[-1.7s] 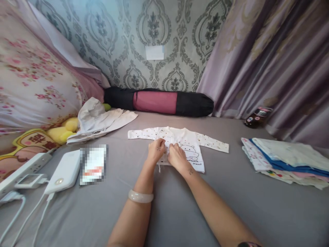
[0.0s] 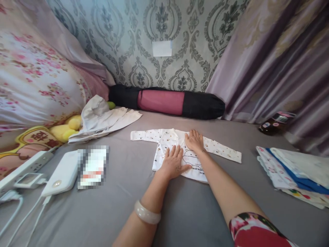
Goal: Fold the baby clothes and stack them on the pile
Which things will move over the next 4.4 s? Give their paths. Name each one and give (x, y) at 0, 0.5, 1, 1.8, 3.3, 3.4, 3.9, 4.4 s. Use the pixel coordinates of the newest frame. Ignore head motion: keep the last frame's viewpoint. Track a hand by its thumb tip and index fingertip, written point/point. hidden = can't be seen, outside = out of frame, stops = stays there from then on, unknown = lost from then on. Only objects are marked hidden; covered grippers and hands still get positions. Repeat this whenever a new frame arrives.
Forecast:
left hand: (192, 165)/(184, 149) (188, 158)/(183, 149) (159, 148)/(156, 150) (156, 149)/(154, 151) unknown
right hand: (187, 134)/(191, 130) (187, 135)/(189, 130) (165, 137)/(161, 137) (159, 140)/(160, 137) (237, 146)/(237, 144) (238, 146)/(239, 145) (239, 147)/(239, 145) (239, 150)/(240, 147)

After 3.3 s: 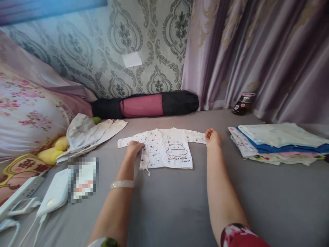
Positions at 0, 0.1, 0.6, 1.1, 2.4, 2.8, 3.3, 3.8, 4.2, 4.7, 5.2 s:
right hand: (211, 131)/(211, 129) (212, 130)/(212, 129) (213, 132)/(213, 130) (213, 134)/(215, 131) (205, 128)/(207, 128) (205, 126)/(206, 123) (207, 129)/(208, 124) (193, 128)/(195, 123) (181, 125)/(181, 123) (165, 137)/(163, 134) (166, 137)/(169, 131)

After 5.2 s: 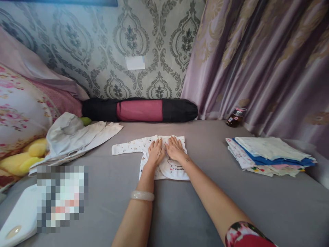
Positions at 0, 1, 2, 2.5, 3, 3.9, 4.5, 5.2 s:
left hand: (162, 148)/(162, 140) (163, 146)/(160, 141) (133, 139)/(128, 138) (149, 142)/(146, 138) (147, 143)/(146, 139) (119, 151)/(111, 154) (115, 145)/(114, 144) (134, 133)/(132, 137)
right hand: (166, 145)/(169, 139) (175, 144)/(179, 138) (168, 143)/(171, 138) (153, 146)/(154, 139) (151, 146)/(151, 138) (148, 145)/(149, 139) (144, 146)/(144, 142) (156, 134)/(155, 135)

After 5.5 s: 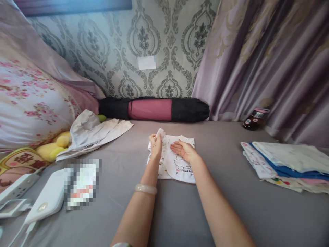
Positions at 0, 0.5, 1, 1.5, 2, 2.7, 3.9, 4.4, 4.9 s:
left hand: (158, 135)/(157, 136) (174, 144)/(174, 139) (156, 144)/(160, 138) (161, 143)/(162, 139) (166, 144)/(160, 139) (173, 144)/(171, 138) unknown
right hand: (177, 141)/(174, 142) (174, 136)/(170, 136) (175, 141)/(172, 140) (181, 145)/(177, 140) (182, 145)/(180, 143) (178, 144)/(178, 139) (176, 143)/(178, 137) (176, 144)/(174, 138) (197, 149)/(197, 146)

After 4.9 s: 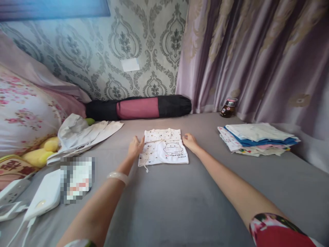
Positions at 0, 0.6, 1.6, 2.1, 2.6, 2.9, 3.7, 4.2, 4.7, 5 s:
white patterned baby shirt: (163, 146) (163, 148) (167, 163) (167, 151) (167, 148) stops
left hand: (144, 137)/(139, 138) (144, 160)/(145, 158) (141, 182)/(144, 182) (146, 150)/(147, 149) (147, 145)/(148, 145) (146, 144)/(146, 145) (146, 142)/(144, 144) (161, 146)/(162, 141) (162, 149)/(161, 143) (162, 148)/(160, 143)
right hand: (183, 138)/(183, 135) (185, 161)/(179, 155) (201, 179)/(187, 178) (188, 149)/(184, 146) (185, 142)/(185, 142) (185, 141)/(185, 142) (184, 139)/(186, 141) (166, 147)/(164, 141) (165, 151)/(162, 144) (165, 149)/(163, 143)

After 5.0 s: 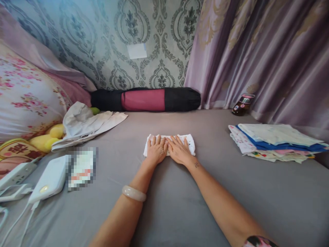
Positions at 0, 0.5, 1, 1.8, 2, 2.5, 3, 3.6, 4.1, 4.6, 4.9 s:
left hand: (167, 144)/(165, 138) (168, 145)/(164, 138) (162, 143)/(156, 137) (156, 142)/(151, 137) (155, 141)/(151, 136) (169, 146)/(166, 139) (157, 141)/(159, 136) (149, 139)/(152, 134) (139, 139)/(141, 132) (134, 135)/(135, 131) (134, 134)/(135, 131)
right hand: (170, 145)/(167, 138) (171, 145)/(170, 138) (178, 142)/(183, 135) unknown

